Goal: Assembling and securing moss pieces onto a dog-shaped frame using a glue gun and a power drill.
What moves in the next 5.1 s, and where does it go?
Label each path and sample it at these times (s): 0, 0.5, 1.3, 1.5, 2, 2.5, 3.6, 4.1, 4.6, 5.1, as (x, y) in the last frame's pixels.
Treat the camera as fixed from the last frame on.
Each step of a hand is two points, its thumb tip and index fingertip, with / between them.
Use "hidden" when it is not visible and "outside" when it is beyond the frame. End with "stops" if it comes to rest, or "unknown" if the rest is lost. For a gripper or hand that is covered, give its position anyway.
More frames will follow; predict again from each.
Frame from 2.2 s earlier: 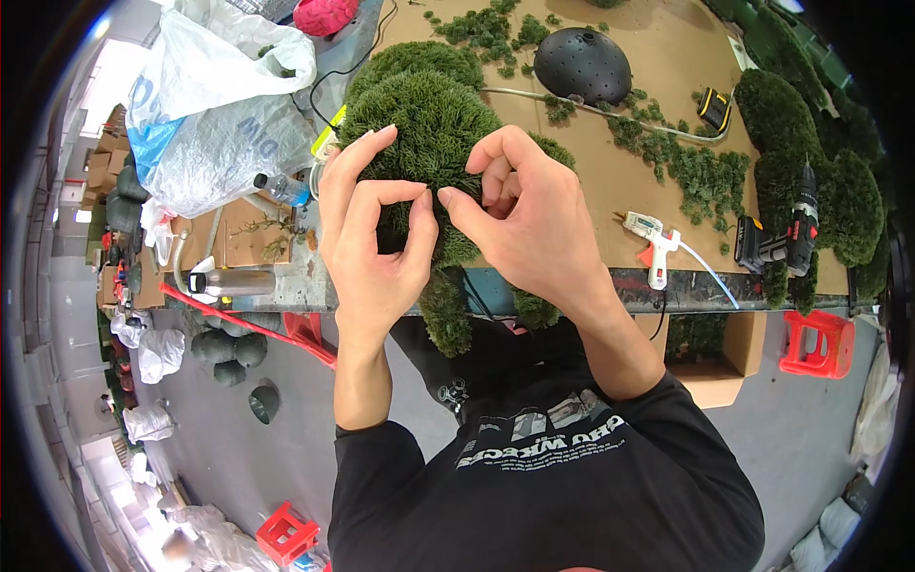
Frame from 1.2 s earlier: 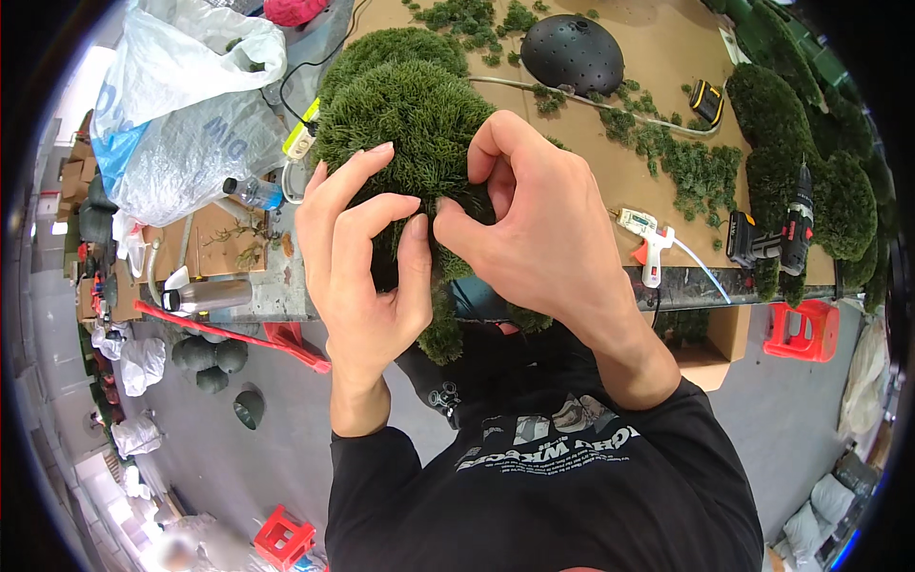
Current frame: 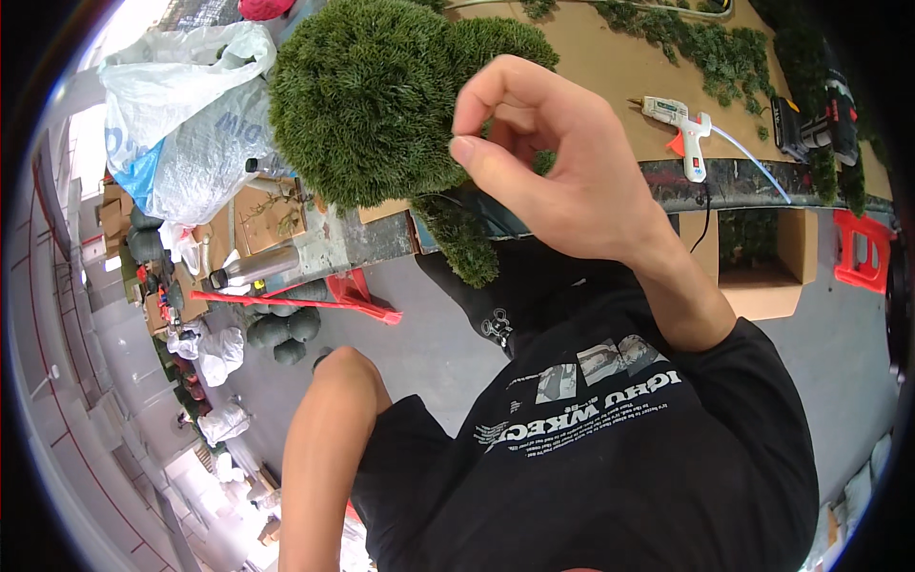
green moss-covered dog figure: (400, 112) (400, 112) (386, 152) (389, 133) (389, 127) (389, 124) (414, 127) (402, 123) (406, 137) (406, 134)
left hand: outside outside (259, 231)/(192, 210) (335, 142)/(261, 124) (353, 126)/(280, 114) (340, 130)/(283, 113) (315, 147)/(277, 126) (337, 137)/(294, 118) (331, 132)/(302, 109) (327, 136)/(302, 109)
right hand: (464, 149)/(472, 136) (451, 225)/(408, 167) (390, 151)/(432, 122) (391, 113)/(450, 87) (393, 108)/(452, 88) (390, 108)/(449, 83) (526, 318)/(530, 312) (548, 268)/(550, 259) (353, 103)/(350, 18) (365, 104)/(364, 8)

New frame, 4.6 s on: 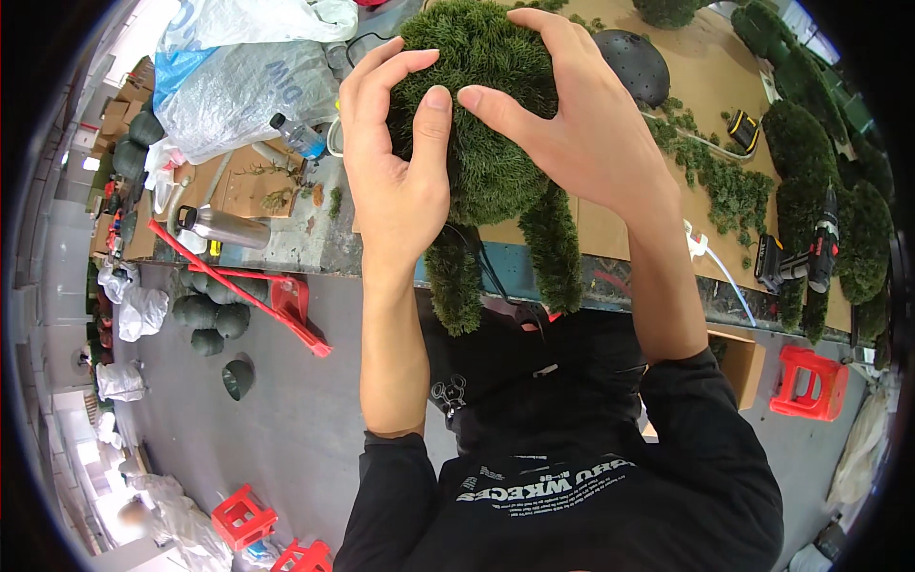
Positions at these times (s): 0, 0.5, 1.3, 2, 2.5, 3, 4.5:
right hand: (488, 76)/(526, 15) (492, 85)/(529, 17) (475, 91)/(516, 5) (469, 108)/(506, 8) (477, 98)/(503, 7) (474, 95)/(500, 12) (569, 185)/(589, 144)

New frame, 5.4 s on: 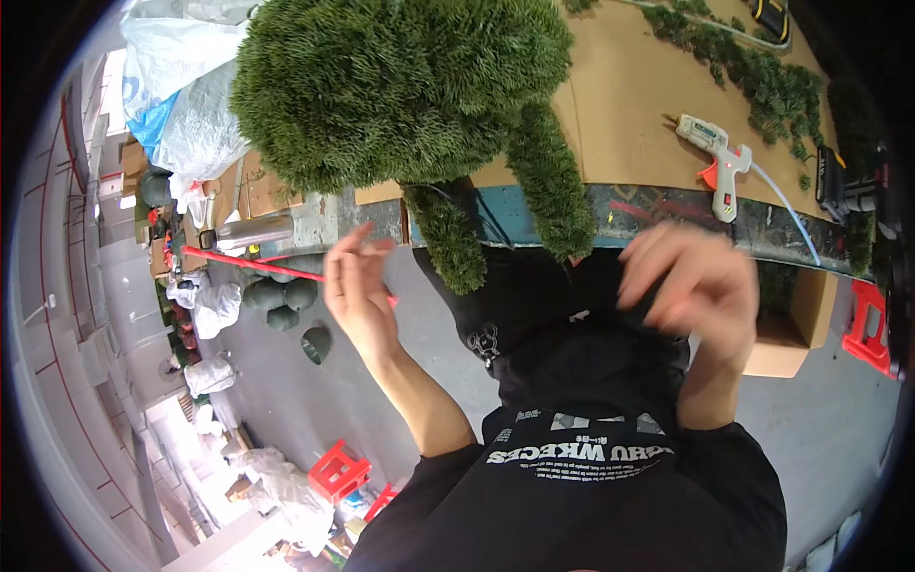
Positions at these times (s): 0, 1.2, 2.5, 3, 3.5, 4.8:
green moss-covered dog figure: (415, 103) (415, 103) (466, 119) (472, 96) stops
left hand: (338, 263)/(354, 237) (454, 325)/(441, 297) (519, 266)/(474, 232) (436, 262)/(427, 252) (506, 370)/(518, 360) unknown
right hand: (672, 311)/(664, 315) (532, 187)/(548, 180) (481, 56)/(525, 96) (625, 347)/(608, 330) (733, 373)/(733, 369) (656, 318)/(661, 319)

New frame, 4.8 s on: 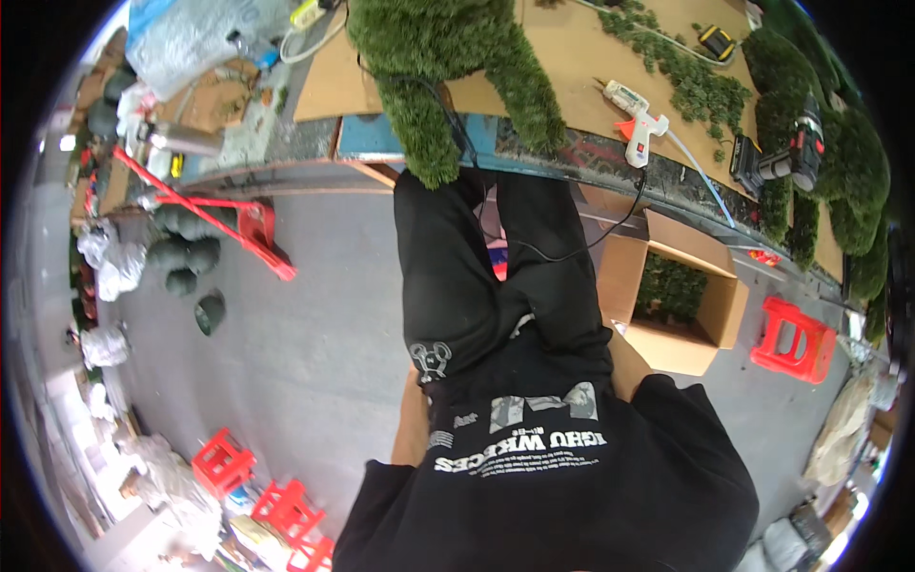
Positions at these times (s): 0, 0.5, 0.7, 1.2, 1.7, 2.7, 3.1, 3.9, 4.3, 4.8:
green moss-covered dog figure: (446, 40) (446, 40) (446, 40) (426, 2) (431, 18) (445, 40) (444, 48) (494, 5) (498, 31) (489, 34)
black and red cordless drill: (793, 154) (793, 154) (793, 154) (793, 154) (793, 154) (793, 154) (793, 154) (793, 154) (793, 154) (773, 176)
right hand: (563, 294)/(568, 297) (584, 288)/(584, 295) (599, 289)/(599, 297) (584, 208)/(587, 200) (527, 147)/(564, 111) (520, 20)/(545, 50) (514, 17)/(535, 49) (502, 34)/(518, 55) (740, 143)/(742, 151) (783, 152)/(780, 159)

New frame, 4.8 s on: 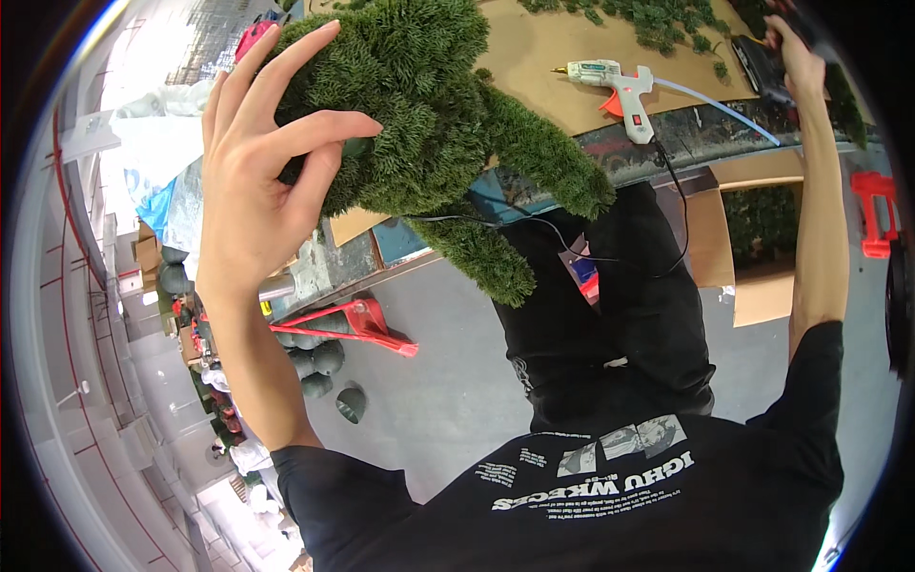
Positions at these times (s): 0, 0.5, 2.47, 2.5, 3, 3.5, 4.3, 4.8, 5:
green moss-covered dog figure: (407, 122) (409, 125) (388, 160) (384, 168) (372, 162) (369, 166) (373, 165) (349, 144) (345, 148)
black and red cordless drill: (779, 50) (775, 216) (561, 238) (558, 237) (544, 231) (538, 237) (543, 232) (543, 248) (542, 259)
left hand: (309, 139)/(352, 123) (308, 132)/(349, 121) (310, 132)/(346, 117) (314, 132)/(349, 117) (325, 130)/(354, 117) (307, 131)/(334, 118) (323, 131)/(354, 111) (277, 5)/outside (301, 3)/outside
right hand: (768, 17)/(772, 26) (738, 276)/(721, 194) (571, 308)/(554, 268) (571, 307)/(556, 272) (549, 321)/(544, 290) (554, 312)/(546, 299) (563, 325)/(555, 293) (564, 329)/(569, 277) (548, 334)/(550, 281)

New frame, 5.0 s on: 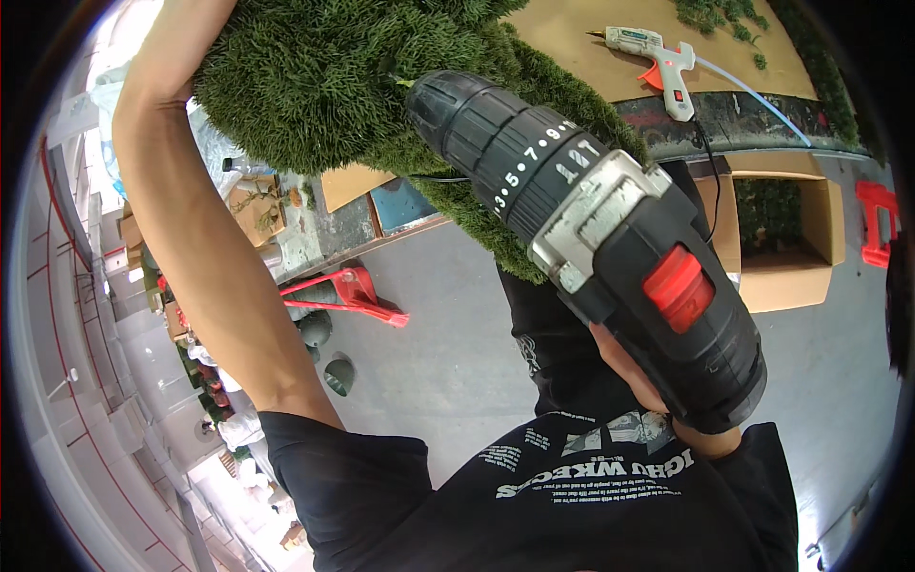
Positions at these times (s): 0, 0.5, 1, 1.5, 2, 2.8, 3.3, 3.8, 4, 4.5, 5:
green moss-covered dog figure: (360, 89) (362, 72) (362, 69) (353, 74) (370, 62) (412, 61) (414, 60) (420, 49) (408, 62) (400, 54) (400, 63)
black and red cordless drill: (608, 236) (598, 244) (592, 239) (582, 213) (601, 191) hidden hidden hidden hidden hidden hidden
right hand: (589, 319)/(595, 260) (587, 301)/(594, 241) (584, 308)/(589, 249) (557, 312)/(561, 253) (563, 305)/(568, 240) unknown

